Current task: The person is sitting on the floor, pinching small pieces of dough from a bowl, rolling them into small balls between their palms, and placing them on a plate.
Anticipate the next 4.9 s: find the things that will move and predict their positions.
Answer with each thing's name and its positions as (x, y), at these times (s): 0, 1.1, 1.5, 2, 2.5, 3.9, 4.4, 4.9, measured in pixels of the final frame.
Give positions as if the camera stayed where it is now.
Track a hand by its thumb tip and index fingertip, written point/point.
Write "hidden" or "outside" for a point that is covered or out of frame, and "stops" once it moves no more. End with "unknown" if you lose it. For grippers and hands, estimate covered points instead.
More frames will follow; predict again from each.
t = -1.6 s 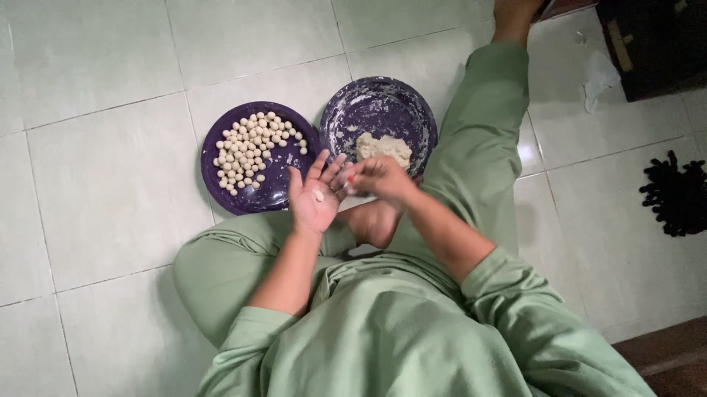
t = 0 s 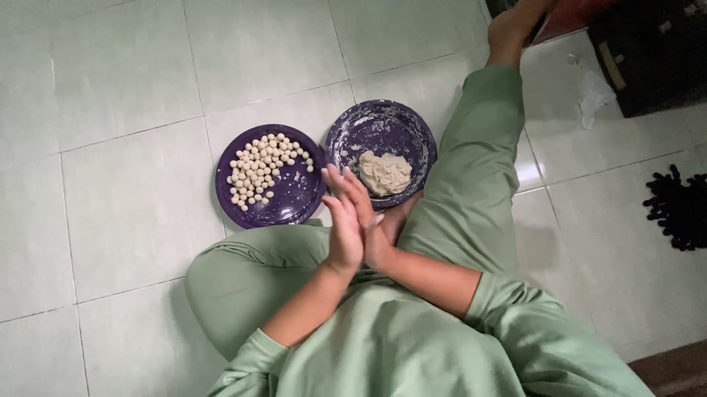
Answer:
left hand: (321, 194)/(340, 162) (332, 206)/(358, 176) (323, 203)/(337, 164) (337, 205)/(356, 172) (325, 209)/(364, 182) (310, 226)/(322, 178) (316, 228)/(328, 175) (329, 226)/(342, 172)
right hand: (383, 209)/(341, 166) (394, 200)/(362, 153) (399, 212)/(360, 147) (396, 204)/(362, 148) (345, 223)/(351, 167) (385, 261)/(343, 195) (381, 252)/(342, 187) (383, 239)/(346, 174)

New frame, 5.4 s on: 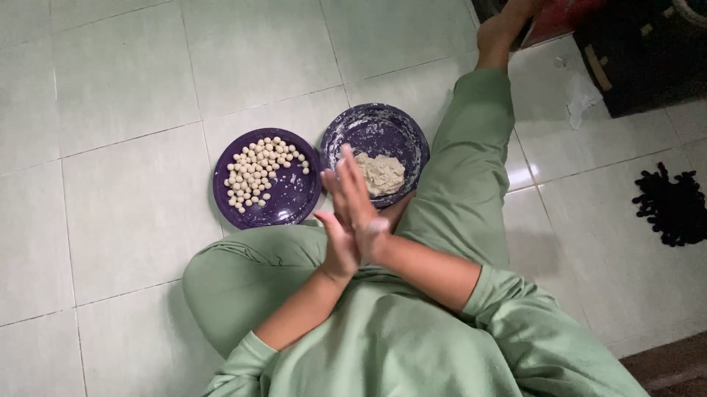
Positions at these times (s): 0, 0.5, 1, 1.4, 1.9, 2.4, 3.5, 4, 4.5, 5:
small dough ball: hidden hidden (333, 199) (311, 198) (335, 203) (335, 203) (337, 202) (338, 203) hidden hidden
left hand: (311, 210)/(331, 172) (322, 201)/(343, 178) (325, 193)/(337, 183) (306, 197)/(309, 193) (331, 207)/(331, 197) (331, 205)/(334, 197) (332, 200)/(334, 203) (332, 203)/(334, 201) (325, 199)/(333, 200) (315, 190)/(341, 193)
right hand: (361, 229)/(330, 166) (365, 239)/(312, 184) (411, 158)/(374, 162) (355, 194)/(353, 188) (338, 206)/(338, 197) (343, 200)/(340, 197) (343, 204)/(338, 199) (336, 203)/(337, 198) (334, 207)/(335, 202) (347, 197)/(324, 172)

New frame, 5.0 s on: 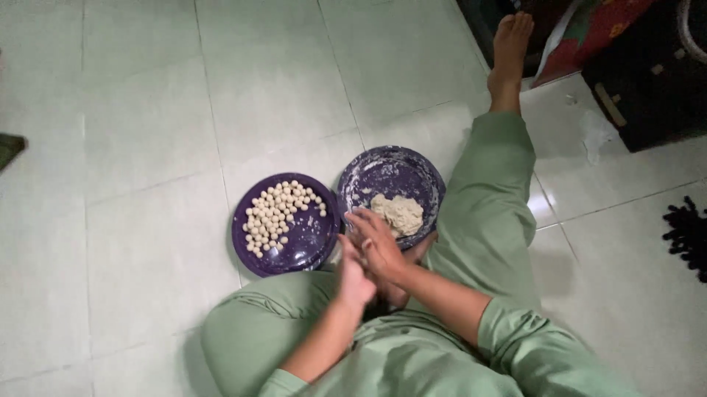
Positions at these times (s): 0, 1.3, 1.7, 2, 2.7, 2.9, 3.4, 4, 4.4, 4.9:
left hand: (333, 235)/(358, 237) (337, 235)/(363, 221) (328, 234)/(353, 216) (322, 236)/(353, 211) (326, 235)/(358, 228) (344, 231)/(362, 231) (297, 221)/(298, 220) (304, 222)/(309, 218) stops
right hand: (369, 246)/(344, 220) (380, 216)/(362, 192) (374, 226)/(349, 197) (377, 224)/(346, 198) (351, 262)/(325, 228) (349, 236)/(343, 208) (392, 215)/(385, 201) (385, 219)/(374, 201) (380, 215)/(374, 206) (383, 209)/(377, 205)

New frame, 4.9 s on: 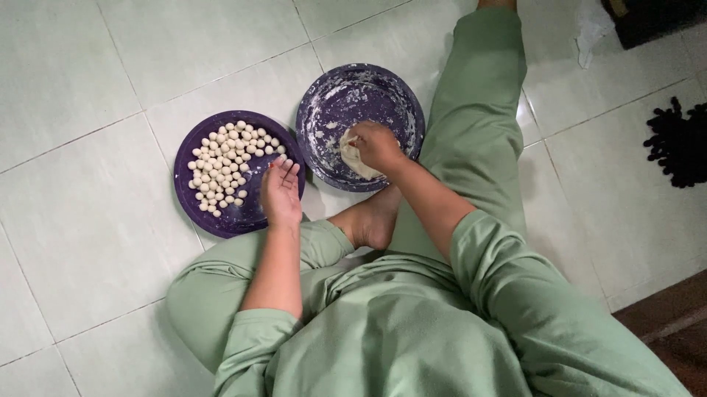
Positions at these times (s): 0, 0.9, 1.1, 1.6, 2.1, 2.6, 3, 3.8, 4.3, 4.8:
left hand: (271, 164)/(279, 157) (279, 167)/(310, 154) (285, 171)/(318, 157) (309, 180)/(320, 160) (315, 212)/(324, 179) (309, 196)/(346, 177) (287, 200)/(321, 170) (290, 174)/(324, 167) (300, 162)/(329, 169) (290, 170)/(320, 155)
right hand: (357, 141)/(350, 137) (326, 184)/(325, 181) (319, 198)/(317, 199) (324, 187)/(305, 170) (336, 193)/(307, 164) (341, 212)/(294, 174) (337, 230)/(291, 186) (324, 197)/(291, 173) (326, 193)/(293, 172) (337, 168)/(304, 150)

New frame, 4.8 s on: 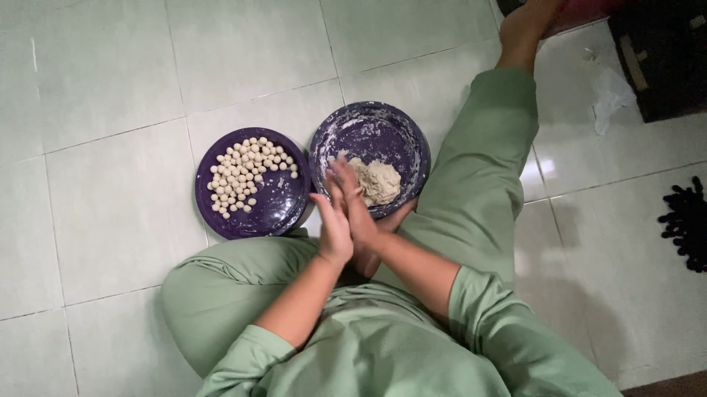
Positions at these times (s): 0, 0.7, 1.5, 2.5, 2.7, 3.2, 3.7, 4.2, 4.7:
small dough ball: hidden hidden (344, 209) (281, 194) hidden hidden hidden hidden hidden
left hand: (310, 182)/(340, 172) (298, 181)/(325, 163) (311, 191)/(346, 190) (274, 197)/(274, 192) (276, 197)/(270, 191) (286, 194)/(289, 188) stops
right hand: (354, 186)/(326, 165) (353, 195)/(326, 166) (346, 176)/(341, 146) (397, 141)/(383, 143) (388, 148)/(382, 146) (358, 178)/(348, 159) (363, 169)/(356, 164) (372, 160)/(369, 156) (367, 172)/(367, 159)

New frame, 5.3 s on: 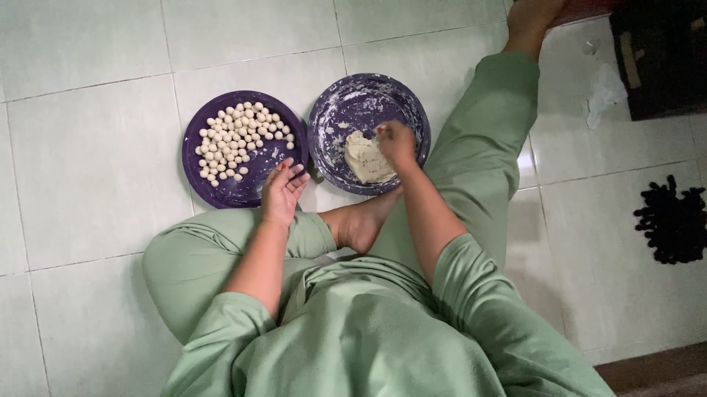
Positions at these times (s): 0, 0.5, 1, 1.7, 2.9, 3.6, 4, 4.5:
small dough piece: (380, 132) (320, 187) hidden hidden hidden hidden hidden hidden
left hand: (283, 165)/(288, 159) (275, 160)/(312, 149) (281, 161)/(314, 152) (294, 172)/(333, 150) (322, 169)/(342, 158) (298, 171)/(332, 152) (298, 160)/(326, 148) (296, 176)/(330, 146)
right hand: (384, 135)/(379, 130) (325, 179)/(322, 177) (320, 193)/(312, 193) (351, 166)/(324, 140) (380, 166)/(332, 135) (362, 172)/(323, 137) (352, 176)/(319, 141) (364, 179)/(319, 140)

